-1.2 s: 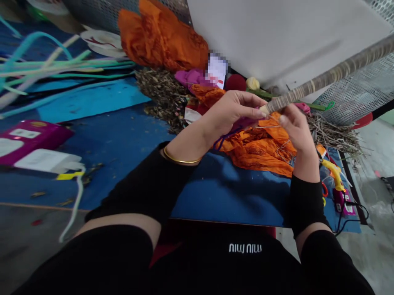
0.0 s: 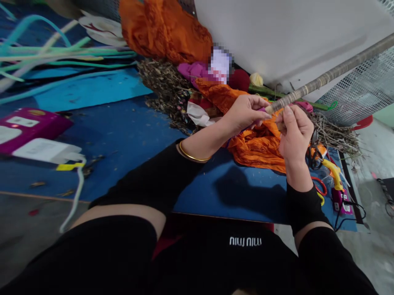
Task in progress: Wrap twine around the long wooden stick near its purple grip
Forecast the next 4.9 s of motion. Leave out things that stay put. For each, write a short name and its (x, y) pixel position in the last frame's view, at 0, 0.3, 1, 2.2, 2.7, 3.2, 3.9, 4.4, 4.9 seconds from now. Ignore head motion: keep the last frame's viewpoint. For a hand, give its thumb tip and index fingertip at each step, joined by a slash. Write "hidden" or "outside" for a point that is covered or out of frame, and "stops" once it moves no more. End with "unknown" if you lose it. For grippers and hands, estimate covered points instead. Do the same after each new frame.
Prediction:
long twine-wrapped stick with purple grip: (317, 84) (315, 91) (317, 115) (266, 95) (291, 101) (315, 75) (308, 85) (311, 90) (310, 108)
thin beige twine: (280, 111) (285, 130) (279, 127) (307, 111) (288, 129) (275, 110) (277, 117) (274, 114) (277, 129)
left hand: (270, 120)/(270, 113) (266, 121)/(267, 116) (266, 129)/(268, 129) (221, 94)/(229, 87) (230, 106)/(233, 92) (264, 111)/(264, 102) (269, 117)/(270, 109) (272, 120)/(266, 116) (267, 127)/(263, 125)
right hand: (288, 107)/(276, 122) (287, 109)/(280, 122) (282, 106)/(279, 120) (361, 112)/(356, 118) (338, 121)/(343, 121) (261, 117)/(262, 124) (293, 104)/(278, 112) (277, 110)/(269, 124) (276, 108)/(269, 120)

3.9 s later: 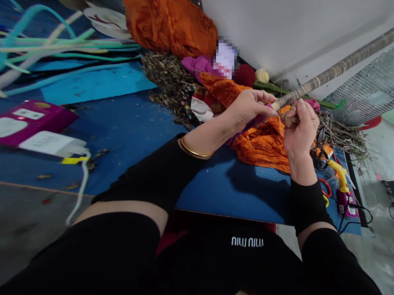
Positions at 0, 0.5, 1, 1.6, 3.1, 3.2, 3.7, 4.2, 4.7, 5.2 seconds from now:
long twine-wrapped stick with purple grip: (319, 81) (321, 87) (319, 106) (322, 121) (300, 96) (315, 78) (325, 63) (323, 73) (329, 87) (332, 86)
thin beige twine: (283, 115) (282, 111) (284, 127) (286, 119) (293, 122) (286, 117) (282, 106) (286, 110) (287, 115) (292, 115)
left hand: (275, 115)/(277, 106) (278, 118)/(272, 114) (273, 125)/(269, 122) (273, 128)/(279, 116) (248, 100)/(233, 88) (259, 100)/(249, 88) (270, 103)/(269, 100) (277, 112)/(276, 97) (276, 118)/(280, 98) (280, 120)/(277, 120)
right hand: (302, 102)/(285, 110) (286, 107)/(276, 122) (284, 105)/(276, 118) (290, 98)/(282, 114) (338, 112)/(345, 125) (334, 113)/(341, 117) (288, 102)/(281, 116) (300, 97)/(285, 107) (295, 99)/(287, 100) (299, 98)/(292, 98)

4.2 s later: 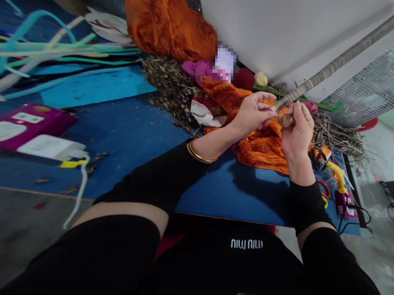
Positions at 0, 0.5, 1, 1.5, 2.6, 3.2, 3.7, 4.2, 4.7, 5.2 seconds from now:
long twine-wrapped stick with purple grip: (320, 77) (326, 90) (329, 89) (323, 85) (320, 130) (318, 134) (269, 87) (282, 98) (318, 76) (315, 76)
thin beige twine: (284, 113) (286, 117) (290, 117) (289, 115) (286, 120) (285, 113) (299, 102) (297, 112) (274, 113) (284, 114)
left hand: (276, 114)/(275, 100) (275, 120)/(279, 101) (279, 122)/(276, 123) (275, 113)/(276, 114) (269, 126)/(270, 119) (272, 127)/(275, 126) (224, 85)/(233, 74) (234, 91)/(226, 83) (268, 103)/(274, 104) (273, 109)/(272, 113)
right hand: (298, 101)/(284, 110) (293, 102)/(285, 103) (297, 101)/(290, 101) (308, 105)/(291, 109) (290, 104)/(280, 109) (287, 103)/(282, 111) (364, 105)/(355, 115) (356, 114)/(350, 125) (266, 112)/(266, 111) (313, 102)/(291, 114)

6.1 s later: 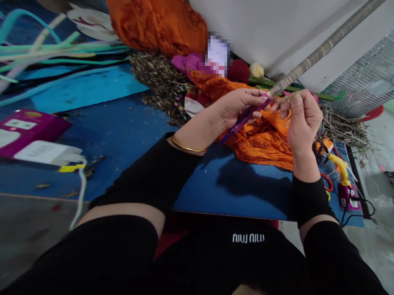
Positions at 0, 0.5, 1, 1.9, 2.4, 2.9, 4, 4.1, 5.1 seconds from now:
long twine-wrapped stick with purple grip: (311, 61) (317, 90) (319, 112) (322, 116) (274, 91) (296, 64) (317, 67) (318, 68) (321, 109)
thin beige twine: (278, 102) (281, 111) (280, 109) (285, 108) (307, 90) (272, 100) (283, 106) stops
left hand: (272, 104)/(267, 104) (269, 116)/(267, 119) (266, 123)/(269, 119) (269, 123)/(276, 117) (229, 91)/(235, 84) (235, 85)/(235, 75) (270, 102)/(271, 97) (270, 104)/(270, 98) (269, 121)/(271, 117)
right hand: (297, 94)/(284, 112) (288, 101)/(276, 112) (281, 93)/(282, 108) (296, 89)/(288, 104) (378, 93)/(365, 104) (343, 107)/(347, 108) (301, 92)/(283, 111) (301, 92)/(284, 113) (283, 94)/(274, 107)

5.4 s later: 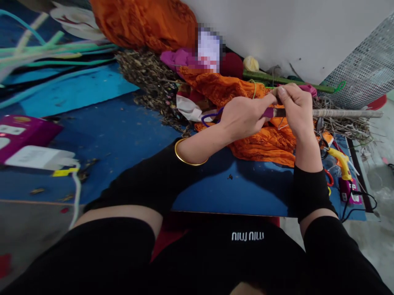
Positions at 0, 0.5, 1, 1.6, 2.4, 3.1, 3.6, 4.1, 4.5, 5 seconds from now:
long twine-wrapped stick with purple grip: (316, 113) (295, 103) (270, 80) (297, 62) (307, 51) (313, 65) (315, 71) (318, 95) (318, 104) (319, 108)
thin beige twine: (277, 102) (292, 87) (280, 94) (264, 104) (271, 100) (274, 102) (282, 110) (276, 104) (278, 101) (279, 100)
left hand: (264, 118)/(272, 105) (255, 107)/(260, 99) (215, 82)/(216, 76) (232, 87)/(233, 77) (267, 95)/(263, 100) (277, 101)/(264, 109) (267, 108)/(264, 112) (264, 113)/(265, 113) (264, 114)/(271, 106) (266, 115)/(273, 110)
right hand: (276, 88)/(271, 97) (325, 69)/(311, 89) unknown

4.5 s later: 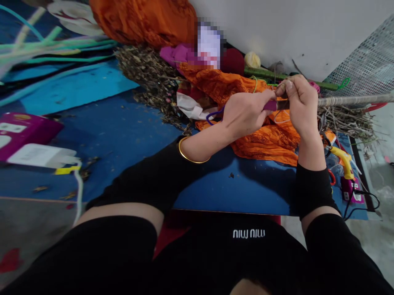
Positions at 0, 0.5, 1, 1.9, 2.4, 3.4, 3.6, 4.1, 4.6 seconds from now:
long twine-wrapped stick with purple grip: (321, 102) (322, 106) (279, 79) (251, 56) (294, 54) (320, 29) (319, 25) (320, 54) (324, 76)
thin beige twine: (281, 98) (281, 98) (299, 73) (328, 76) (271, 91) (278, 94) (278, 93) (279, 102) (281, 106)
left hand: (266, 112)/(273, 104) (268, 113)/(275, 108) (233, 77)/(238, 66) (193, 41)/(185, 42) (219, 72)/(226, 60) (275, 87)/(265, 93) (274, 89)/(264, 94) (268, 101)/(263, 101) (272, 108)/(266, 108)
right hand: (286, 78)/(278, 97) (285, 79)/(279, 99) (363, 65)/(351, 86) outside/(381, 100) unknown

